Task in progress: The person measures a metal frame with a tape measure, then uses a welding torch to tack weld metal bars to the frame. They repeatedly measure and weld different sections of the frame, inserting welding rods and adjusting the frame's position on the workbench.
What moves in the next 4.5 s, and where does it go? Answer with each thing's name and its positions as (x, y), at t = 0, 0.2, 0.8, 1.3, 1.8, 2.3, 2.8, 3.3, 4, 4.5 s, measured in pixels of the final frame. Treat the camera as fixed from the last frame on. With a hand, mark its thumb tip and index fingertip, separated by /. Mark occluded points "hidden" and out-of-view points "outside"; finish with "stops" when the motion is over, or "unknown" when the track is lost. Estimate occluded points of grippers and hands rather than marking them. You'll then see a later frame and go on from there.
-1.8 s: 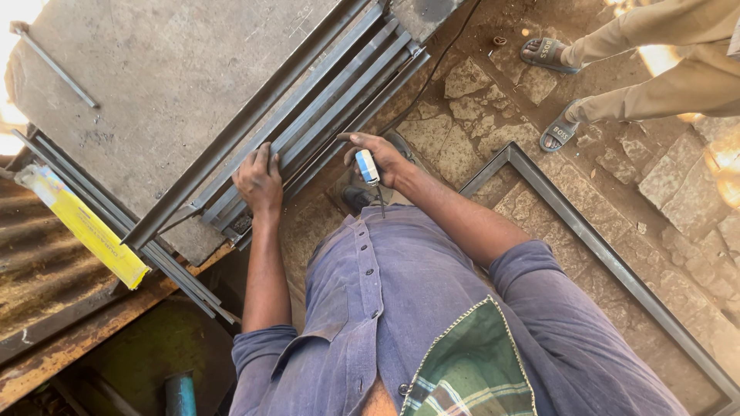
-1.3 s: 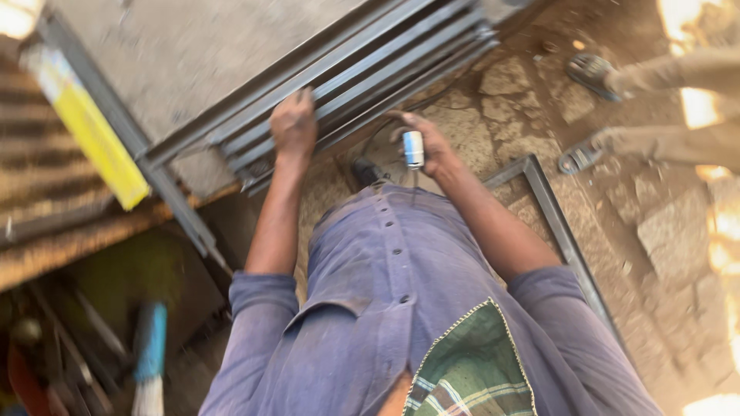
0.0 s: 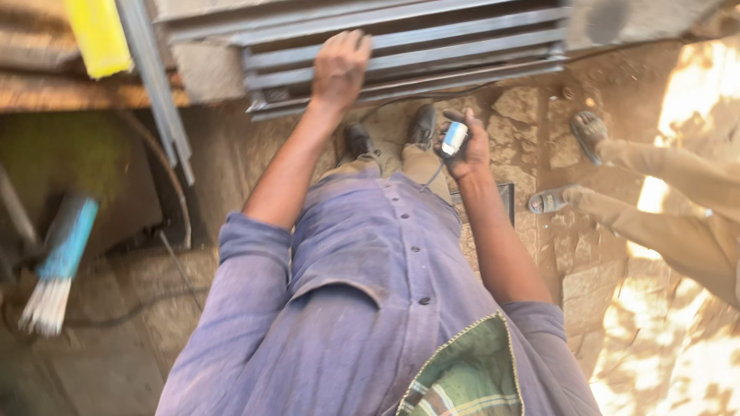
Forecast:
white and blue tape measure: (454, 139) (472, 116) (496, 129) (510, 193) (497, 378) (414, 326) (523, 176) (496, 181) (494, 169) (493, 167)
left hand: (364, 50)/(362, 40) (370, 49)/(372, 38) (463, 85)/(480, 61) (541, 103)/(551, 89) (568, 159)/(574, 153) (551, 122)/(550, 114) (528, 117)/(529, 110) (526, 131)/(526, 124) (528, 125)/(526, 119) (527, 128)/(521, 118)
right hand: (470, 112)/(448, 112) (486, 110)/(476, 102) (479, 135)/(499, 112) (505, 190)/(512, 187) (495, 377)/(498, 394) (434, 305)/(431, 307) (519, 168)/(528, 161) (493, 175)/(497, 164) (488, 166)/(493, 153) (486, 165)/(493, 149)

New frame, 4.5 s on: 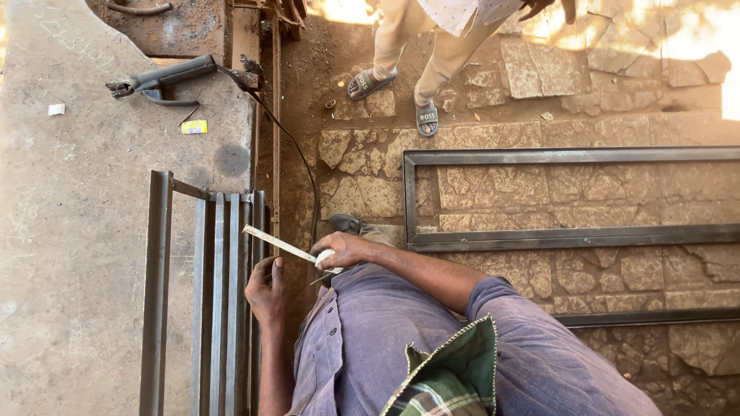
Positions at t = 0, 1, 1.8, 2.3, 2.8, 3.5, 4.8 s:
white and blue tape measure: (327, 259) (317, 282) (304, 289) (315, 295) (334, 271) (351, 224) (352, 211)
square steel bar: (217, 309) (217, 309) (217, 309) (217, 309) (217, 309) (227, 317) (227, 335)
left hand: (279, 260)/(275, 258) (292, 276)/(287, 278) (282, 287)/(284, 293) (255, 297)/(264, 304) (228, 320)/(217, 320) (236, 289)/(219, 293) (238, 286)/(223, 291)
right hand: (321, 270)/(313, 256) (313, 293)/(302, 279) (308, 301)/(282, 275) (315, 303)/(300, 285) (331, 281)/(324, 269) (347, 232)/(340, 221) (351, 215)/(344, 208)

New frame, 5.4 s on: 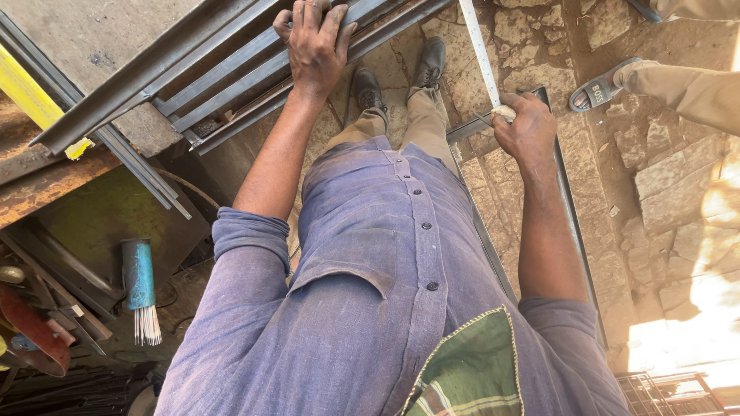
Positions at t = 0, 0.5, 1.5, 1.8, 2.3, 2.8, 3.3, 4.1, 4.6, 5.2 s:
white and blue tape measure: (504, 114) (505, 114) (515, 111) (515, 108) (514, 110) (522, 102) (511, 87) (508, 74) (499, 70) (522, 101)
square steel bar: (284, 40) (284, 40) (282, 33) (283, 33) (284, 35) (304, 24) (309, 10) stops
left hand: (357, 24)/(342, 7) (356, 23)/(342, 6) (357, 21)/(343, 4) (356, 21)/(343, 4) (357, 22)/(343, 6) (352, 8)/outside outside outside outside (380, 12)/outside
right hand: (497, 119)/(504, 101) (496, 119)/(503, 102) (507, 114)/(511, 100) (506, 114)/(511, 98) (505, 116)/(510, 100) (512, 104)/(516, 86) (507, 92)/(510, 74) (502, 80)/(504, 64) (490, 76)/(495, 57) (514, 106)/(518, 87)

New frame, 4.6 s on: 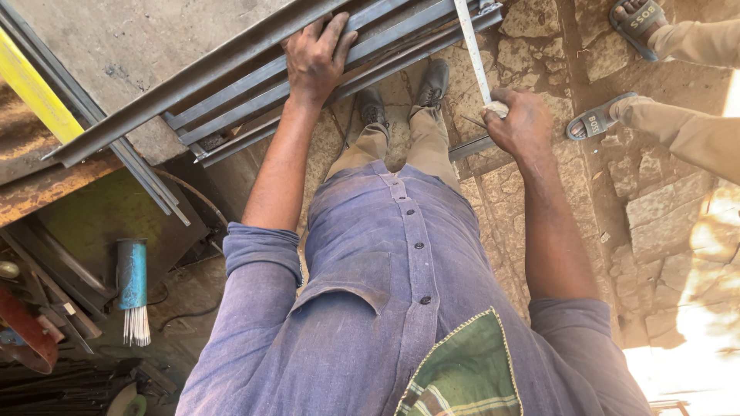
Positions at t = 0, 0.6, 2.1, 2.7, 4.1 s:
white and blue tape measure: (496, 110) (516, 140) (510, 146) (510, 146) (512, 129)
square steel bar: (317, 45) (330, 30) (338, 27) (338, 32) (328, 31)
left hand: (356, 33)/(344, 15) (387, 51)/(372, 24) (386, 45)/(376, 28) (385, 48)/(377, 27) (372, 22)/(361, 15)
right hand: (487, 115)/(493, 97) (509, 144)/(513, 127) (500, 149)/(503, 132) (498, 148)/(504, 132) (502, 130)/(507, 113)

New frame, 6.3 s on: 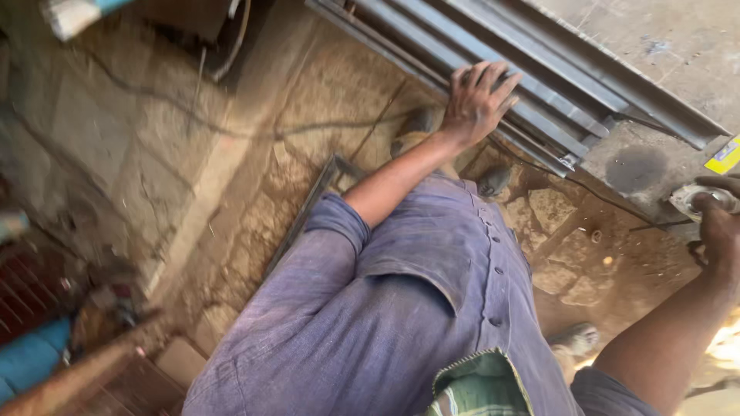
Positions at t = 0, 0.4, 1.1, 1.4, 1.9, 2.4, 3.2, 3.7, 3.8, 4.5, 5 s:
black welding electrode holder: hidden outside outside (660, 262) (622, 202) (621, 208) (632, 224) (646, 221) (650, 219) (649, 210) (639, 209)

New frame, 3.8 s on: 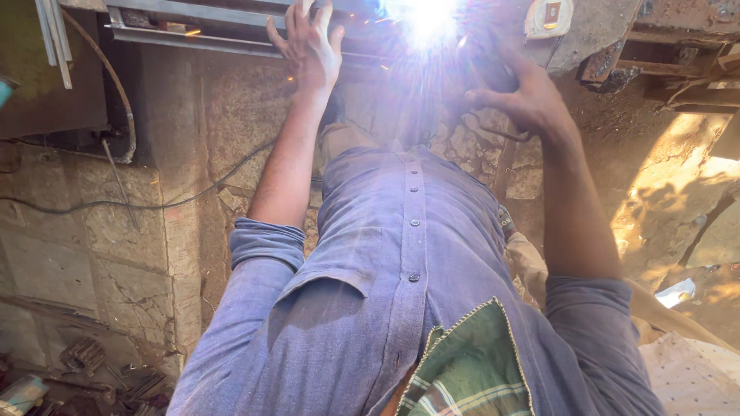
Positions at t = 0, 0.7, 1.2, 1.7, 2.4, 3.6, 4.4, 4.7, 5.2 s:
black welding electrode holder: (493, 64) (492, 57) (483, 61) (487, 70) (485, 70) hidden outside outside outside
left hand: (341, 31)/(327, 0) (341, 30)/(327, 1) (341, 31)/(327, 4) (338, 28)/outside (340, 30)/outside (344, 33)/(330, 10) (347, 38)/(337, 13) (345, 38)/(332, 11) (356, 85)/(330, 46)
right hand: (470, 100)/(494, 28) (473, 105)/(499, 24) (476, 118)/(498, 41) (473, 119)/(489, 47) (472, 122)/(486, 41) unknown

